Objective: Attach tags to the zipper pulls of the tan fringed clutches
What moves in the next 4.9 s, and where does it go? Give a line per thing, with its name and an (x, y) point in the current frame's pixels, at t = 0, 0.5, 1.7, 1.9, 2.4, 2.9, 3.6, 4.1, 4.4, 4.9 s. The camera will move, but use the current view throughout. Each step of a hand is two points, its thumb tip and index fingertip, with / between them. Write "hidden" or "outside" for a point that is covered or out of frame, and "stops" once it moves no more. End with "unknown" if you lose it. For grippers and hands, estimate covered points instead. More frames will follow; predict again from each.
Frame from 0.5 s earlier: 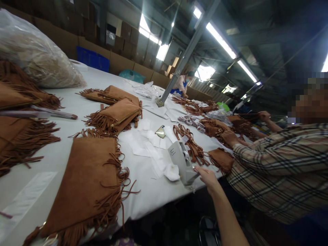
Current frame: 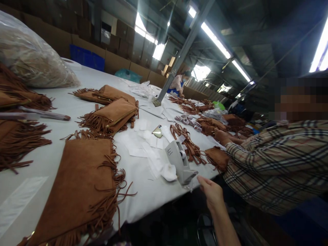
tan fringed clutch: (79, 188) (90, 174) (94, 173) (94, 173) (92, 174) (92, 173) (93, 178) (89, 182) (89, 183) (95, 179)
right hand: (198, 174)/(197, 176) (144, 212)/(144, 211) outside outside outside outside outside (170, 174)/(170, 170) (173, 168)/(175, 168) (159, 143)/(159, 147)

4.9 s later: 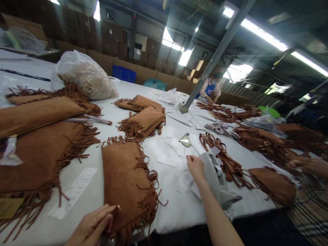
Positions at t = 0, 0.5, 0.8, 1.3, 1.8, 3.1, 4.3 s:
tan fringed clutch: (126, 181) (128, 181) (126, 180) (125, 181) (119, 173) stops
small white tissue piece: hidden hidden (182, 155) (167, 159) (127, 184) (113, 195) (117, 200)
left hand: (111, 216)/(119, 211) (115, 205)/(121, 201) (114, 205)/(120, 202) (113, 202)/(119, 198) (112, 204)/(118, 199) (105, 216)/(106, 191) (109, 213)/(111, 206)

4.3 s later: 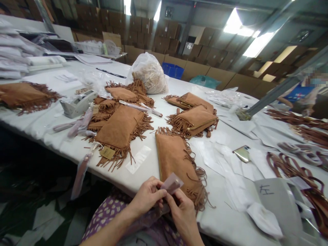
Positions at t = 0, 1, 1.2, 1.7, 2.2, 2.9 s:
small white tissue piece: (172, 183) (171, 183) (171, 184) (172, 185) (174, 184) (176, 188)
left hand: (166, 190)/(165, 186) (164, 189)/(164, 197) (163, 190)/(161, 199) (166, 190)/(168, 195) (163, 196)/(170, 189) (169, 190)/(168, 195)
right hand: (166, 192)/(164, 195) (166, 189)/(165, 192) (165, 191)/(163, 192) (167, 188)/(166, 192) (169, 185)/(168, 185) (171, 187)/(170, 187)

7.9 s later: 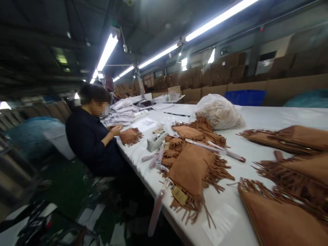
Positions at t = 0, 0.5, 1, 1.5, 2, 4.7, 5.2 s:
tan fringed clutch: hidden hidden outside outside outside (199, 127) (206, 137)
tan fringed clutch: (305, 171) (305, 171) (305, 171) (305, 171) (305, 171) (305, 171) outside

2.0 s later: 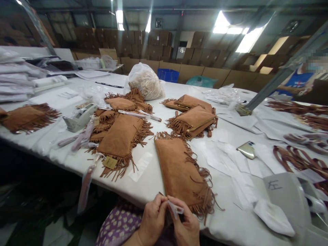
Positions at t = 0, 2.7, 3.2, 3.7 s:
tan fringed clutch: (180, 171) (133, 86) (149, 98) (149, 98)
tan fringed clutch: (195, 118) (195, 118) (202, 117) (202, 118)
left hand: (165, 200)/(169, 205) (119, 93)/(111, 88) (197, 124)/(196, 128) (182, 117)/(185, 116)

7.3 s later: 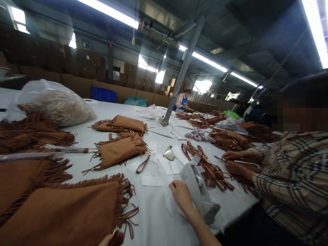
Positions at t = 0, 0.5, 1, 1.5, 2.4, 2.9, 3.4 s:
white tissue sheet: (170, 191) (160, 193) (140, 203) (128, 217) (128, 231) outside outside
right hand: (171, 184)/(170, 188) (155, 190)/(157, 196) (135, 206)/(135, 202) (125, 217)/(126, 212) (120, 238)/(121, 231) outside outside/(104, 244)

